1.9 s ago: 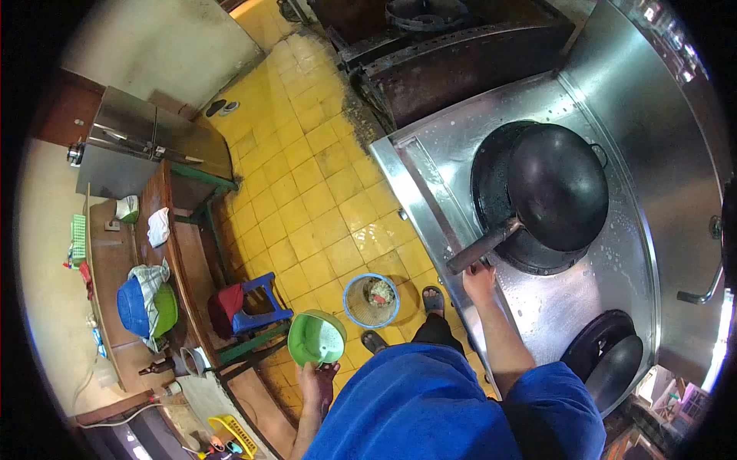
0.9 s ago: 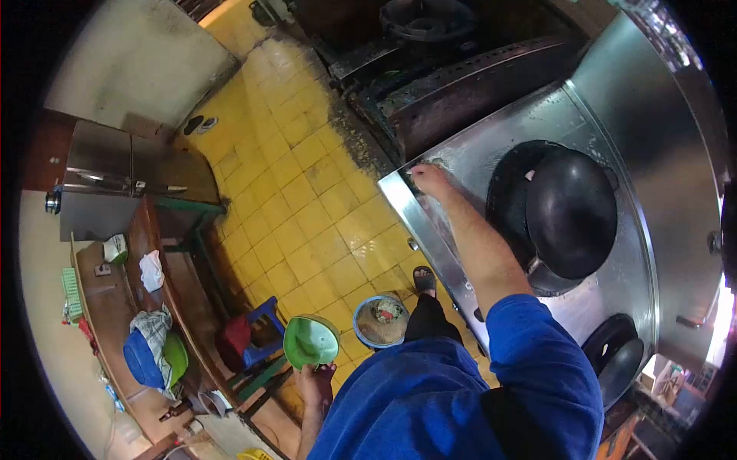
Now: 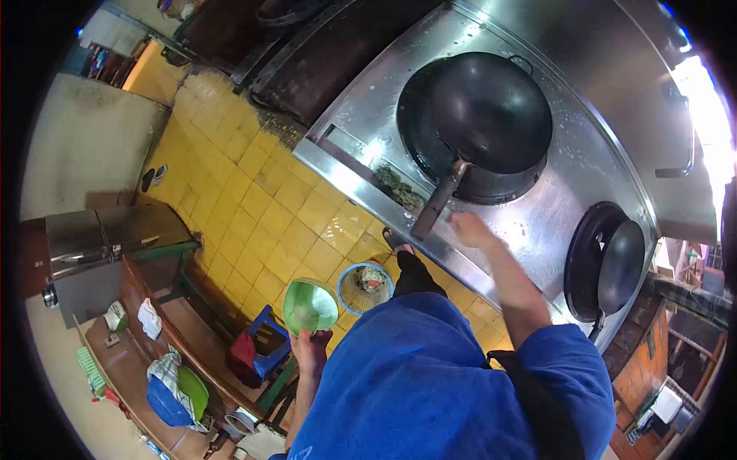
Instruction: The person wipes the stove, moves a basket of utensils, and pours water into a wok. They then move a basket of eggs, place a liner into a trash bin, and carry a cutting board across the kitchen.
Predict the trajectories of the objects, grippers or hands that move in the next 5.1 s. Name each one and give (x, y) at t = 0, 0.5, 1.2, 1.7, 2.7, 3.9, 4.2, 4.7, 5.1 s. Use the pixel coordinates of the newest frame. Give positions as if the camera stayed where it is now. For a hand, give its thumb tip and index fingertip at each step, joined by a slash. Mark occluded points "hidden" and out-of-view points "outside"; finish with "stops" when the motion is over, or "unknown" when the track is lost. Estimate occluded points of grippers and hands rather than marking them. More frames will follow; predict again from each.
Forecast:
green plastic scoop bowl: (310, 307) (327, 313) (409, 379) (490, 384) (394, 402) (233, 274) (236, 235) (218, 213) (250, 227)
dark green scouring pad: (396, 187) (434, 221) (559, 328) (578, 344) (542, 355) (219, 264) (242, 200) hidden hidden
left hand: (308, 321)/(307, 316) (326, 330)/(325, 324) (404, 394)/(404, 387) (484, 400)/(483, 394) (386, 416)/(373, 401) (223, 286)/(222, 269) (223, 246)/(229, 235) (203, 220)/(211, 206) (232, 232)/(242, 216)
right hand: (453, 221)/(450, 218) (444, 230)/(445, 226) (561, 334)/(563, 333) (581, 350)/(582, 347) (554, 351)/(545, 347) (208, 259)/(215, 257) (243, 186)/(242, 184) (331, 169)/(335, 165) (409, 219)/(408, 222)

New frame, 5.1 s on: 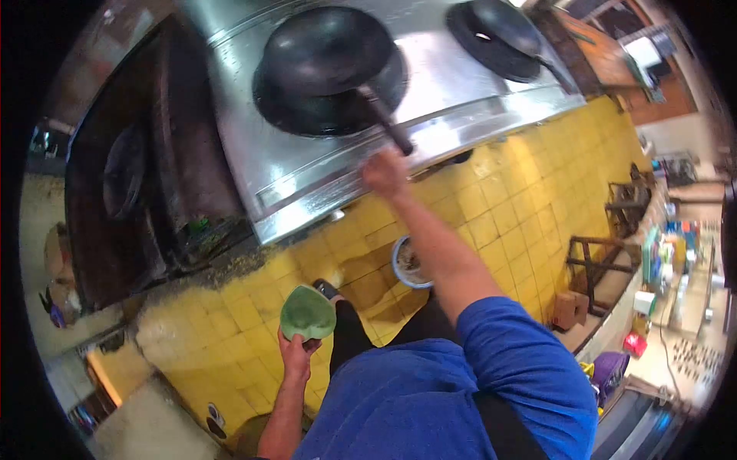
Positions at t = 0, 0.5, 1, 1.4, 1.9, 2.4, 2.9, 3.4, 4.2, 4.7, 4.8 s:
green plastic scoop bowl: (307, 314) (454, 238) (517, 200) (528, 172) (557, 148) (547, 248) (490, 330) (462, 296) (463, 252) (524, 190) (525, 177)
dark green scouring pad: hidden hidden hidden hidden (569, 115) (502, 139) (406, 164) (273, 213) (492, 246) (525, 192) (525, 177)
left hand: (303, 334)/(292, 317) (459, 258)/(451, 249) (523, 215)/(516, 209) (539, 185)/(527, 180) (568, 160)/(562, 158) (559, 255)/(545, 257) (507, 330)/(494, 336) (478, 294)/(470, 296) (462, 256)/(449, 256) (523, 212)/(508, 204) (527, 200)/(513, 191)
right hand: (375, 158)/(377, 160) (521, 116)/(517, 115) (529, 115)/(525, 112) (560, 105)/(558, 99) (574, 113)/(567, 114) (508, 126)/(495, 127) (426, 160)/(415, 144) (280, 218)/(263, 215) (487, 241)/(471, 248) (540, 171)/(531, 161) (540, 160)/(531, 154)

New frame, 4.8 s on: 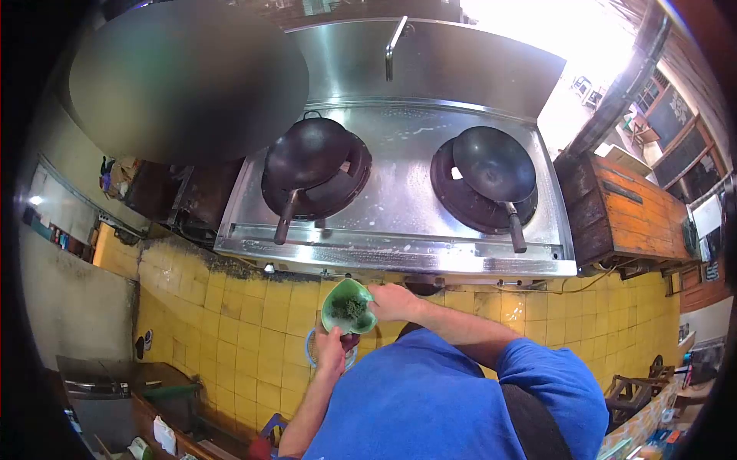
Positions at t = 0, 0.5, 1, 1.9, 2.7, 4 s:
green plastic scoop bowl: (349, 307) (434, 232) (408, 214) hidden hidden hidden
dark green scouring pad: (349, 307) (441, 233) (410, 218) hidden hidden hidden
left hand: (340, 326)/(336, 313) (401, 267)/(387, 260) (359, 397)/(349, 398) (430, 435)/(427, 440) outside outside
right hand: (371, 299)/(374, 293) (456, 230)/(457, 228) (427, 212)/(426, 209) (349, 240)/(351, 229) outside outside

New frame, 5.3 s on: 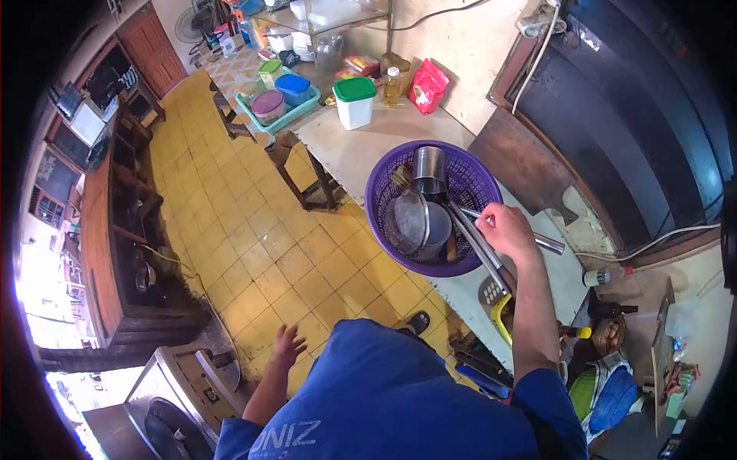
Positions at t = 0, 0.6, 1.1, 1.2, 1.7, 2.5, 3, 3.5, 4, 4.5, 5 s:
steel mug: (428, 169) (427, 164) (397, 158) (346, 167) (195, 410) outside outside outside outside outside hidden
round mesh strainer: (408, 222) (408, 222) (408, 222) (408, 222) (408, 222) (408, 222) (408, 222) (408, 222) (408, 222) (407, 218) (285, 227)
left hand: (295, 325)/(284, 323) (297, 344)/(287, 343) (304, 388)/(298, 390) (305, 402)/(300, 404) outside outside outside outside (286, 430)/(285, 427) (284, 405)/(282, 401) (267, 396)/(268, 392)
right hand: (480, 220)/(488, 219) (444, 175)/(450, 173) (411, 133)/(417, 126) (355, 143)/(358, 135) (180, 399)/(179, 393) outside outside (273, 392)/(282, 386) (383, 283)/(390, 284) (435, 203)/(434, 209) (338, 258)/(335, 258)

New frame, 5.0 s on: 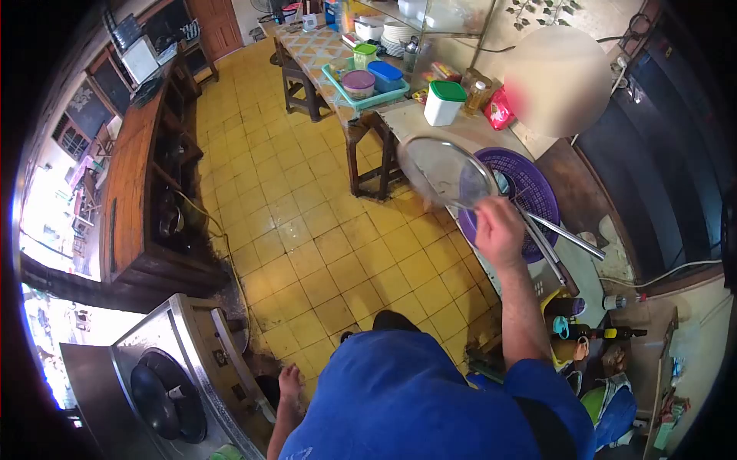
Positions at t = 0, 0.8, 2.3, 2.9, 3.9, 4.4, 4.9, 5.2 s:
round mesh strainer: (444, 170) (434, 123) (484, 129) (480, 123) (476, 135) stops
bunch of long steel ladles: (545, 235) (545, 235) (545, 235) (545, 235) (542, 228) (555, 223) (442, 336) (254, 381)
left hand: (296, 366)/(297, 363) (312, 278)/(309, 277) (308, 171)/(306, 173) (335, 199)/(335, 199) (478, 180)/(477, 171) (473, 185)/(476, 182) (471, 178)/(471, 193) (444, 199)/(448, 201)
right hand: (485, 205)/(485, 204) (469, 127)/(467, 123) (498, 129)/(494, 130) (487, 122)/(486, 125) (546, 220)/(547, 221) (559, 231)/(567, 232) (401, 338)/(406, 345) (229, 350)/(231, 359)

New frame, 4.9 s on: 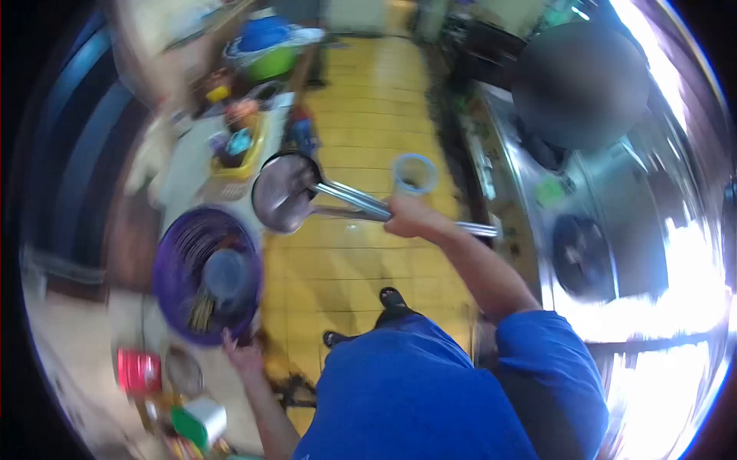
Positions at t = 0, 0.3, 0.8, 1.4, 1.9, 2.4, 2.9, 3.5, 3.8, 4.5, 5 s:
purple plastic basket: (208, 276) (208, 276) (208, 276) (208, 276) (208, 276) (208, 276) (208, 276) (208, 276) (208, 280) (202, 265) (218, 251)
bunch of long steel ladles: (355, 205) (503, 247) (587, 322) (585, 284) (579, 268) hidden hidden hidden hidden hidden hidden
wooden-handled knife: hidden hidden hidden hidden hidden (217, 254) (217, 254) (214, 254) (241, 188) (271, 123) hidden
bamboo wok brush: (204, 310) (204, 310) (204, 310) (204, 310) (204, 310) (204, 310) (196, 294) (194, 306) (196, 300) (193, 270) (201, 259)
left hand: (225, 333)/(231, 321) (262, 332)/(256, 330) (416, 263)/(400, 254) (424, 261)/(406, 250) (389, 305)/(366, 303) (242, 322)/(228, 320) (194, 303)/(184, 289) (242, 347)/(229, 353) (237, 325)/(240, 326) (238, 303)/(234, 299) (262, 288)/(247, 290)
right hand: (393, 221)/(390, 215) (521, 275)/(521, 268) (590, 332)/(593, 332) (586, 280)/(586, 283) (578, 247)/(574, 248) (560, 217)/(565, 215) (354, 237)/(346, 229) (226, 247)/(225, 244) (259, 194)/(251, 176) (273, 124)/(270, 118) (247, 242)/(211, 231)

